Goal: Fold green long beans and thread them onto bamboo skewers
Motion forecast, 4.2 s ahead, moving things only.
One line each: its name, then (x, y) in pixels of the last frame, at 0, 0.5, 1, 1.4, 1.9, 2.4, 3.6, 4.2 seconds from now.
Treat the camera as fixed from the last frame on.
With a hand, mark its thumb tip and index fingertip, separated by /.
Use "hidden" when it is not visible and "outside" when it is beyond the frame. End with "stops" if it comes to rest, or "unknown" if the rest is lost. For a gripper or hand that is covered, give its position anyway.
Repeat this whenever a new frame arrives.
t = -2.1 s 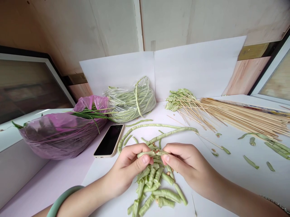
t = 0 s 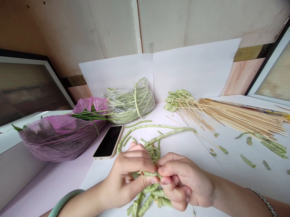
short green bean piece: (150, 174) (157, 196) (146, 179) (146, 176) (146, 176) (147, 171) (147, 148) (150, 158)
left hand: (161, 182)/(160, 181) (169, 205)/(168, 209) (162, 191)/(157, 194) (161, 185)/(156, 185) (160, 185)/(156, 182) (158, 179)/(154, 177) (152, 150)/(149, 160) (154, 159)/(152, 171)
right hand: (161, 175)/(170, 180) (177, 199)/(190, 193) (182, 168)/(192, 161) (174, 166)/(185, 171) (167, 162)/(174, 172) (164, 155)/(169, 162) (166, 141)/(168, 146) (160, 163)/(152, 154)

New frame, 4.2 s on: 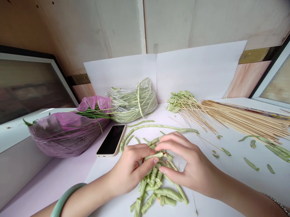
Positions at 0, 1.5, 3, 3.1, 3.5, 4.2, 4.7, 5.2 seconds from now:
long green bean: (122, 146) (122, 146) (122, 146) (122, 146) (122, 146) (152, 141) (150, 136) (151, 135)
left hand: (158, 158)/(156, 169) (156, 158)/(156, 162) (156, 152)/(156, 155) (153, 148)/(153, 150) (143, 135)/(144, 134) (146, 142)/(146, 152) (138, 139)/(146, 137) (141, 140)/(145, 134)
right hand: (164, 162)/(156, 153) (169, 150)/(165, 159) unknown

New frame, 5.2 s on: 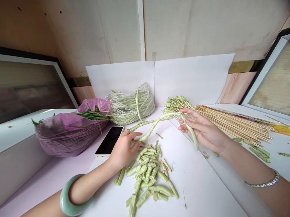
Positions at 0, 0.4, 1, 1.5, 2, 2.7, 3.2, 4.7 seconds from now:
long green bean: (147, 135) (154, 134) (144, 139) (119, 144) (129, 150) (136, 146) (128, 139) (130, 138)
left hand: (138, 141)/(142, 135) (148, 146)/(147, 146) (150, 153)/(148, 156) (152, 159)/(148, 167) outside (161, 183)/(138, 176) (157, 175)/(154, 160) (157, 175)/(144, 162)
right hand: (184, 119)/(180, 112) (168, 136)/(173, 130) (158, 143)/(171, 145) (157, 155)/(154, 161) (161, 195)/(175, 211) (164, 172)/(170, 178) (167, 159)/(149, 150) (169, 156)/(153, 154)

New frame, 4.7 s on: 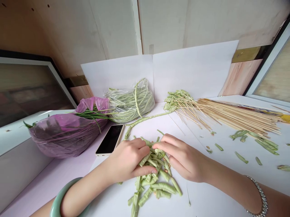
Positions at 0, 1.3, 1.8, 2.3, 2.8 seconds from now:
long green bean: (127, 136) (120, 141) (124, 138) (132, 142) (131, 145)
left hand: (159, 174)/(145, 160) (152, 157)/(147, 161) (154, 159)/(146, 163) (161, 212)/outside outside/(110, 202)
right hand: (170, 153)/(154, 152) (156, 152)/(153, 153) (158, 152)/(157, 159) (152, 197)/(165, 202) (156, 197)/(177, 203)

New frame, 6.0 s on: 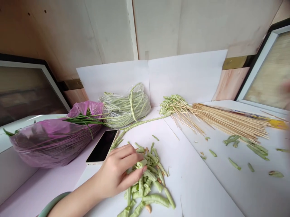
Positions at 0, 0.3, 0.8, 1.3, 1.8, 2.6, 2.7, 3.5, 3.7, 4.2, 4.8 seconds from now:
long green bean: (117, 142) (122, 141) (132, 140) (136, 137) (142, 144) (144, 141) (144, 141) (142, 146) (140, 144) (136, 138) (137, 141)
left hand: (142, 165)/(144, 163) (150, 166)/(154, 158) (163, 158)/(163, 156) (161, 162)/(162, 164) (157, 207)/outside (155, 202)/(151, 204) (158, 202)/(153, 206) unknown

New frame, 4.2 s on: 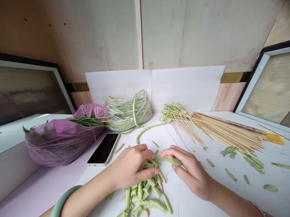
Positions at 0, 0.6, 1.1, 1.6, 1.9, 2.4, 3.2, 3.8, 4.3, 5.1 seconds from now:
long green bean: (138, 142) (139, 145) (143, 146) (145, 148) (145, 143) (141, 144) (147, 147) stops
left hand: (159, 171)/(155, 163) (165, 180)/(161, 179) (166, 196)/(151, 202) (166, 215)/(148, 212) (151, 165)/(149, 169) (168, 180)/(156, 177) (168, 198)/(152, 203) unknown
right hand: (174, 163)/(163, 161) (162, 176)/(165, 173) (158, 195)/(171, 199) (162, 204)/(173, 211) (171, 171)/(174, 179) (169, 179)/(150, 159) (162, 189)/(169, 202) unknown

